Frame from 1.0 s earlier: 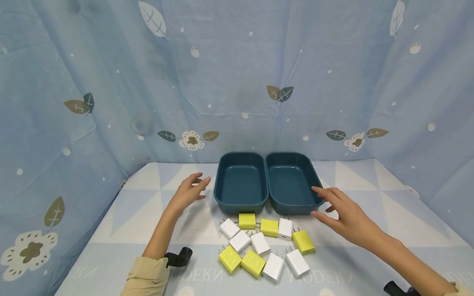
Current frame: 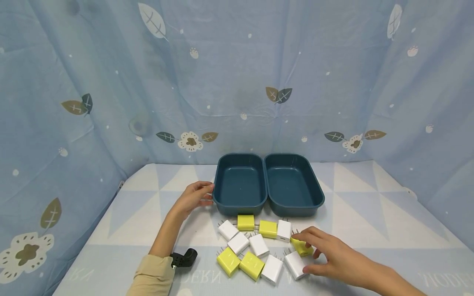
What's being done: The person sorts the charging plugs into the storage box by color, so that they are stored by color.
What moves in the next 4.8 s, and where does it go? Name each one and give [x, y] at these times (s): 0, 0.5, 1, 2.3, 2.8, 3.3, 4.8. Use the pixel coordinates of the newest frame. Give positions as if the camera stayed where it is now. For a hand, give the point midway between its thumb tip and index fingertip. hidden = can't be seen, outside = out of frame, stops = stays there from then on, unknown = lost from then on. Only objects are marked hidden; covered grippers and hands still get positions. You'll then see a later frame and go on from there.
white charging plug: [295, 265] [295, 265] [295, 265] [294, 264] [295, 261] [293, 251] [270, 209]
right hand: [292, 255] [291, 262] [290, 265] [290, 268] [291, 262] [290, 251] [269, 210]

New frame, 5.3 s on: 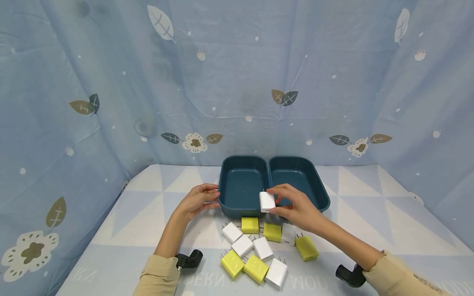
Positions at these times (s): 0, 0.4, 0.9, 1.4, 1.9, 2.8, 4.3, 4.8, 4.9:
white charging plug: [267, 201] [264, 195] [257, 192] [249, 189] [241, 192] [233, 199] stops
right hand: [266, 202] [263, 196] [256, 193] [248, 189] [240, 192] [232, 201] [239, 197] [245, 204] [246, 207]

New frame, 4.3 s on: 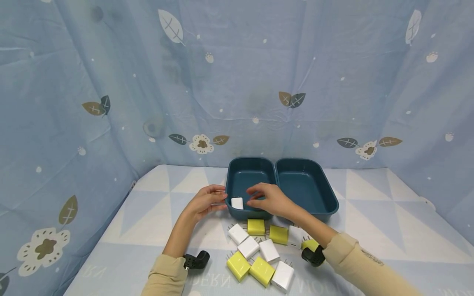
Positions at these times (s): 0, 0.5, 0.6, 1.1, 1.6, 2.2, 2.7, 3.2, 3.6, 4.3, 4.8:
right hand: [245, 199] [252, 206] [253, 208] [260, 225] [268, 247] [279, 272] [280, 286] [282, 286] [279, 281] stops

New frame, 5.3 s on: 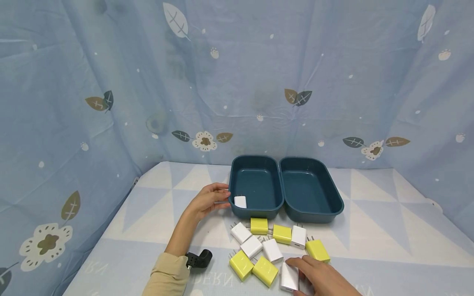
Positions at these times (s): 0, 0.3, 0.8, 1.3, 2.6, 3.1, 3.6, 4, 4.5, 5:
white charging plug: [290, 277] [289, 278] [289, 278] [289, 277] [287, 262] [283, 243] [279, 227] [277, 216] [272, 209] [267, 199]
right hand: [285, 281] [286, 281] [287, 282] [287, 278] [284, 261] [281, 244] [278, 230] [275, 218] [271, 210] [266, 200]

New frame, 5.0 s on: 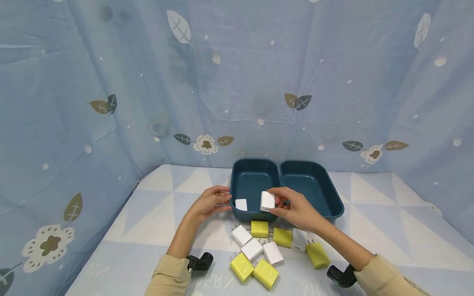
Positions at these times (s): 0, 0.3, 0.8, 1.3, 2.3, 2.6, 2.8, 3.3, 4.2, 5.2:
white charging plug: [267, 201] [264, 196] [259, 198] [255, 200] [253, 205] stops
right hand: [266, 202] [264, 198] [258, 198] [254, 200] [252, 201] [255, 197] [260, 199] [268, 215] [273, 253] [270, 257]

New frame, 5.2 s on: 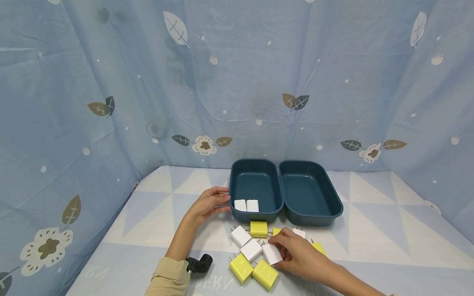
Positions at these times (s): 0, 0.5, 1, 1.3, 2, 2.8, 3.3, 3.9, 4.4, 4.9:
white charging plug: [273, 254] [274, 255] [277, 256] [278, 255] [282, 247] [280, 222] [276, 206] [270, 197] [268, 200] [265, 201]
right hand: [269, 258] [270, 259] [274, 259] [275, 258] [280, 250] [279, 224] [276, 208] [269, 199] [266, 201] [264, 203]

